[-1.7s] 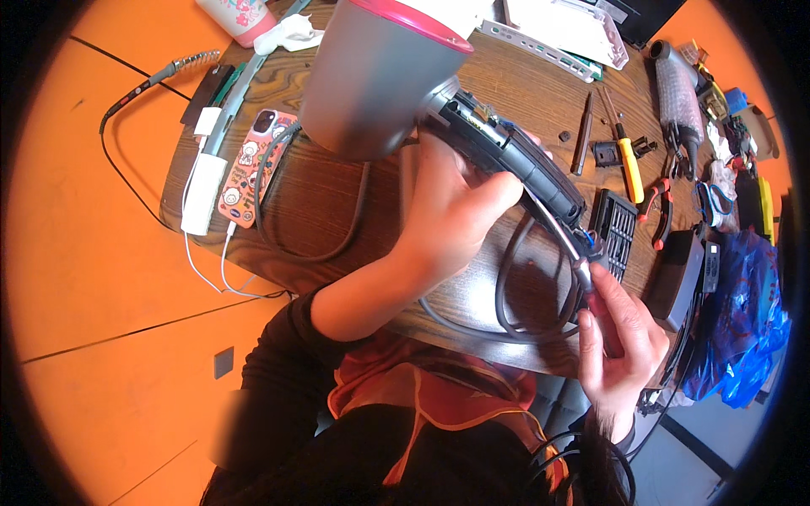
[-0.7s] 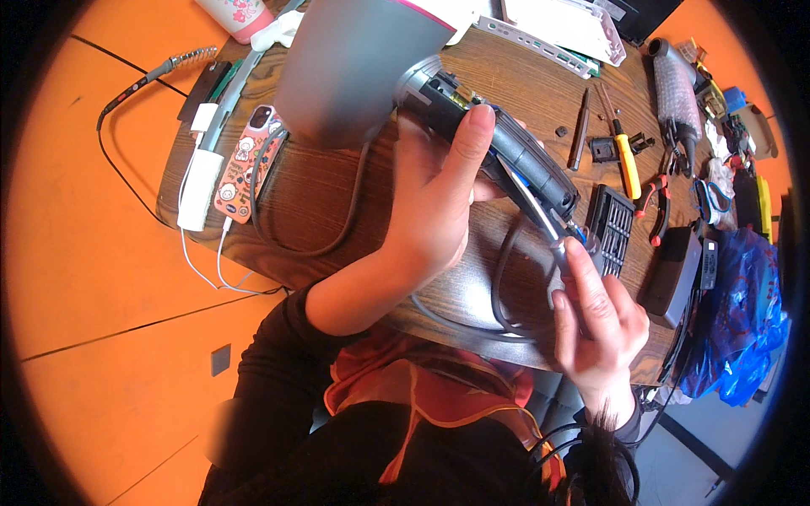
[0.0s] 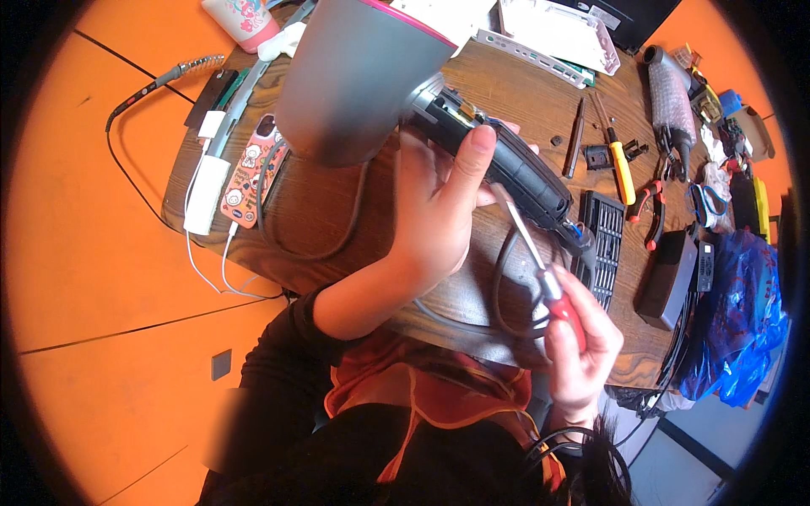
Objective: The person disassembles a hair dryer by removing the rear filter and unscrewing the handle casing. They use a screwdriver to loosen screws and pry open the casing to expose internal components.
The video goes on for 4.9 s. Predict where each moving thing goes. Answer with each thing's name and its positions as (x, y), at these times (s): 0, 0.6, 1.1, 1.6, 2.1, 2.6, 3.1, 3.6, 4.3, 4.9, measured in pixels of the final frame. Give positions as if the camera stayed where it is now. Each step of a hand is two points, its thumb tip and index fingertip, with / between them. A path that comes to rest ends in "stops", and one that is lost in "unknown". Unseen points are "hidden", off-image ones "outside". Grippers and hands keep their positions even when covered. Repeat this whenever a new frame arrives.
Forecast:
grey and pink hair dryer: (427, 108) (476, 113) (432, 126) (421, 134) (382, 128) (377, 121) (405, 137) (391, 122) (380, 135) (392, 138)
red-handled flat screwdriver: (547, 278) (606, 187) (660, 248) (603, 329) (588, 314) (566, 301) (579, 285) (574, 271) (575, 296) (585, 309)
left hand: (479, 126)/(480, 108) (492, 131)/(545, 126) (435, 90)/(454, 126) (431, 96)/(445, 124) (417, 125)/(441, 133) (400, 115)/(432, 130) (430, 127)/(474, 147) (356, 118)/(456, 133) (340, 115)/(447, 131) (345, 95)/(426, 126)
right hand: (551, 321)/(561, 267) (593, 274)/(597, 232) (642, 288)/(650, 256) (608, 370)/(625, 332) (599, 348)/(606, 313) (592, 319)/(578, 304) (590, 314)/(593, 281) (593, 308)/(593, 271) (605, 333)/(597, 299) (608, 346)/(608, 306)

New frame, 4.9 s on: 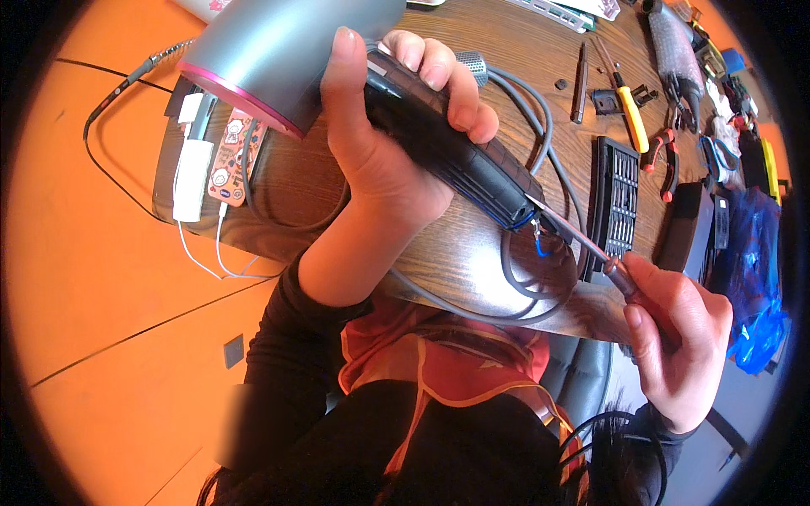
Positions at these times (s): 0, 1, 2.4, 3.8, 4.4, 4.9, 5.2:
grey and pink hair dryer: (373, 78) (355, 68) (385, 60) (386, 70) (404, 70) (431, 70) (436, 67)
red-handled flat screwdriver: (610, 266) (565, 259) (621, 240) (591, 267) (579, 245) (583, 230) (566, 249)
left hand: (312, 37)/(414, 62) (314, 63)/(435, 88) (354, 37)/(440, 83) (345, 25)/(422, 73) (379, 29)/(429, 68) (420, 27)/(460, 65) (411, 28)/(473, 65)
right hand: (636, 308)/(636, 262) (598, 288)/(590, 274) (639, 288)/(645, 251) (612, 306)/(613, 271) (600, 285)/(596, 251) (592, 259)/(600, 217) (573, 281)/(565, 242)

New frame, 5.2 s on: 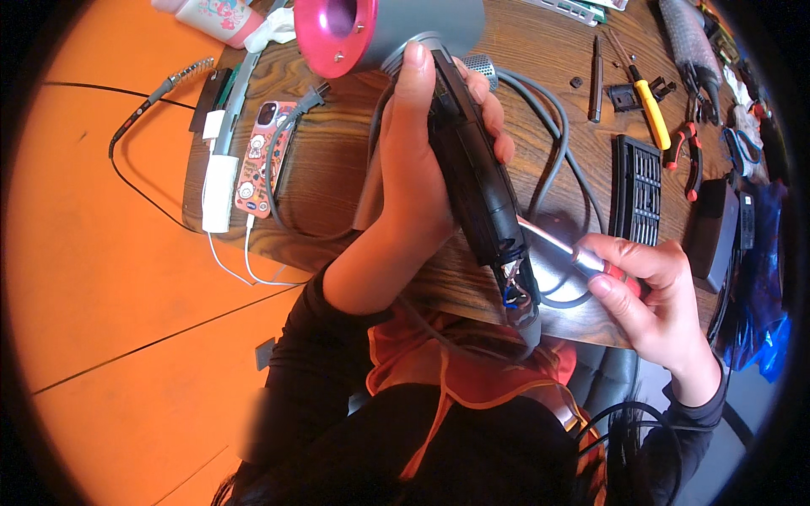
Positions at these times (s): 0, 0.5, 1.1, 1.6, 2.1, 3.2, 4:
grey and pink hair dryer: (437, 78) (409, 74) (444, 64) (462, 60) (463, 42) (447, 29) (457, 21)
red-handled flat screwdriver: (582, 257) (575, 252) (574, 271) (579, 278) (596, 266) hidden (637, 274)
left hand: (405, 43)/(475, 72) (411, 45)/(464, 78) (363, 61)/(485, 69) (398, 58)/(504, 79) (428, 62)/(509, 41) (516, 94)/(455, 38) (468, 84)/(485, 16)
right hand: (589, 289)/(582, 249) (590, 271)/(563, 263) (582, 296)/(584, 253) (580, 304)/(577, 268) (618, 281)/(580, 265) (631, 268)/(590, 237) (637, 293)/(621, 269)

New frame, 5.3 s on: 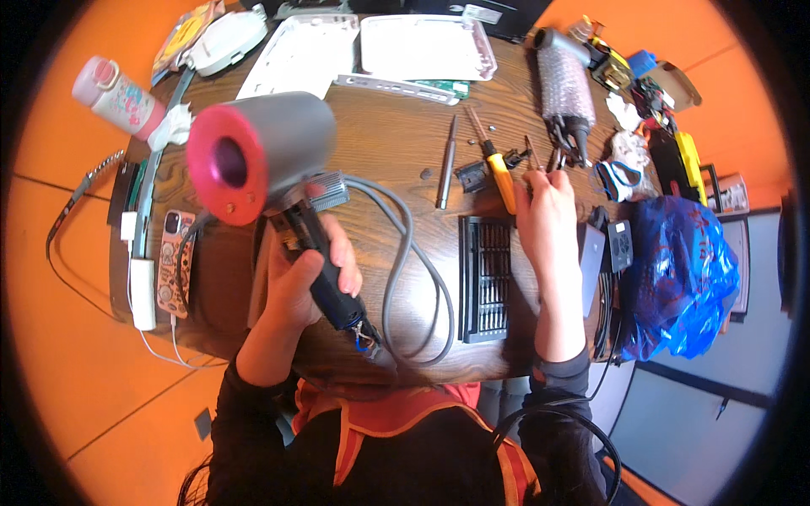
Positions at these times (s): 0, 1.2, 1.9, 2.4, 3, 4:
grey and pink hair dryer: (285, 205) (366, 184) (375, 188) (382, 188) (373, 192) (375, 191)
red-handled flat screwdriver: (534, 164) (528, 186) (528, 186) (528, 186) (528, 186) hidden
dark grey precision screwdriver: (447, 164) (452, 160) (476, 171) (452, 187) (462, 184) (425, 185)
left hand: (307, 254)/(315, 187) (377, 206)/(390, 176) (385, 230)/(384, 183) (392, 237)/(386, 183) (387, 239)/(385, 193) (398, 245)/(383, 194)
right hand: (519, 188)/(531, 184) (468, 202)/(446, 184) (558, 166)/(551, 128) (495, 159)/(525, 174) (495, 160)/(514, 180) (473, 190)/(451, 174)

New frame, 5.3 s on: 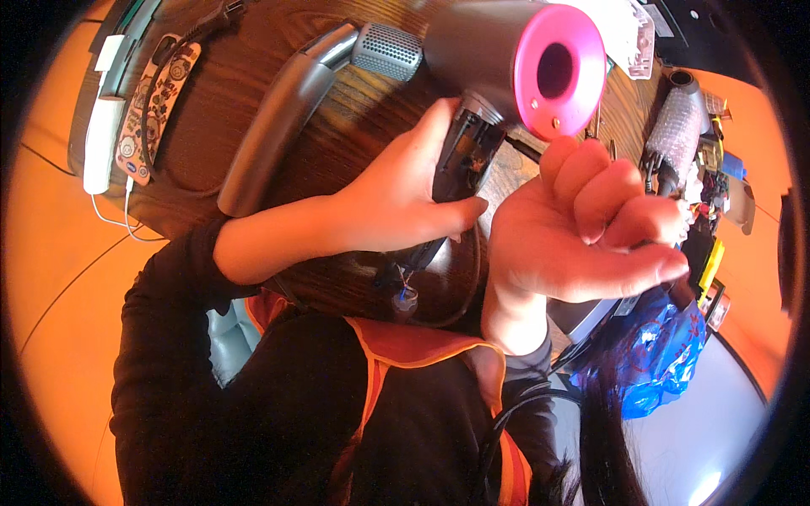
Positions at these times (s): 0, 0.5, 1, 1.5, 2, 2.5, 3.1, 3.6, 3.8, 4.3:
grey and pink hair dryer: (483, 119) (499, 138) (490, 122) (490, 118) (496, 132) (484, 118) (488, 121) (481, 113) (480, 125) (479, 120)
dark grey precision screwdriver: (534, 153) (546, 176) (622, 216) (598, 216) (598, 215) (610, 205) (614, 214) (610, 213) (625, 224) (631, 203)
left hand: (485, 204)/(483, 115) (485, 224)/(493, 150) (478, 205)/(484, 124) (481, 198)/(481, 106) (469, 206)/(480, 119) (471, 200)/(477, 119) (477, 203)/(483, 106) (476, 199)/(478, 109) (477, 209)/(481, 121) (476, 205)/(482, 129)
right hand: (691, 278)/(607, 233) (683, 279)/(624, 238) (605, 212)/(608, 192) (646, 182)/(592, 194) (585, 208)/(592, 212) (570, 169)/(610, 177) (587, 193)/(626, 199) (581, 201)/(639, 187) (574, 193)/(620, 183) (618, 188)/(731, 240)

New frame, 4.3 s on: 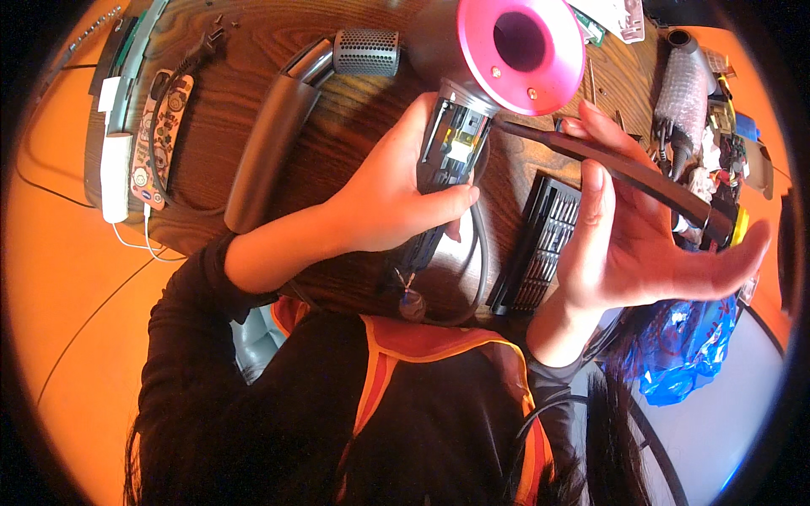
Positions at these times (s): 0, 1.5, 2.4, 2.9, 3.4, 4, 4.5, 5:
right hand: (610, 156)/(747, 201) (652, 155)/(757, 191) unknown

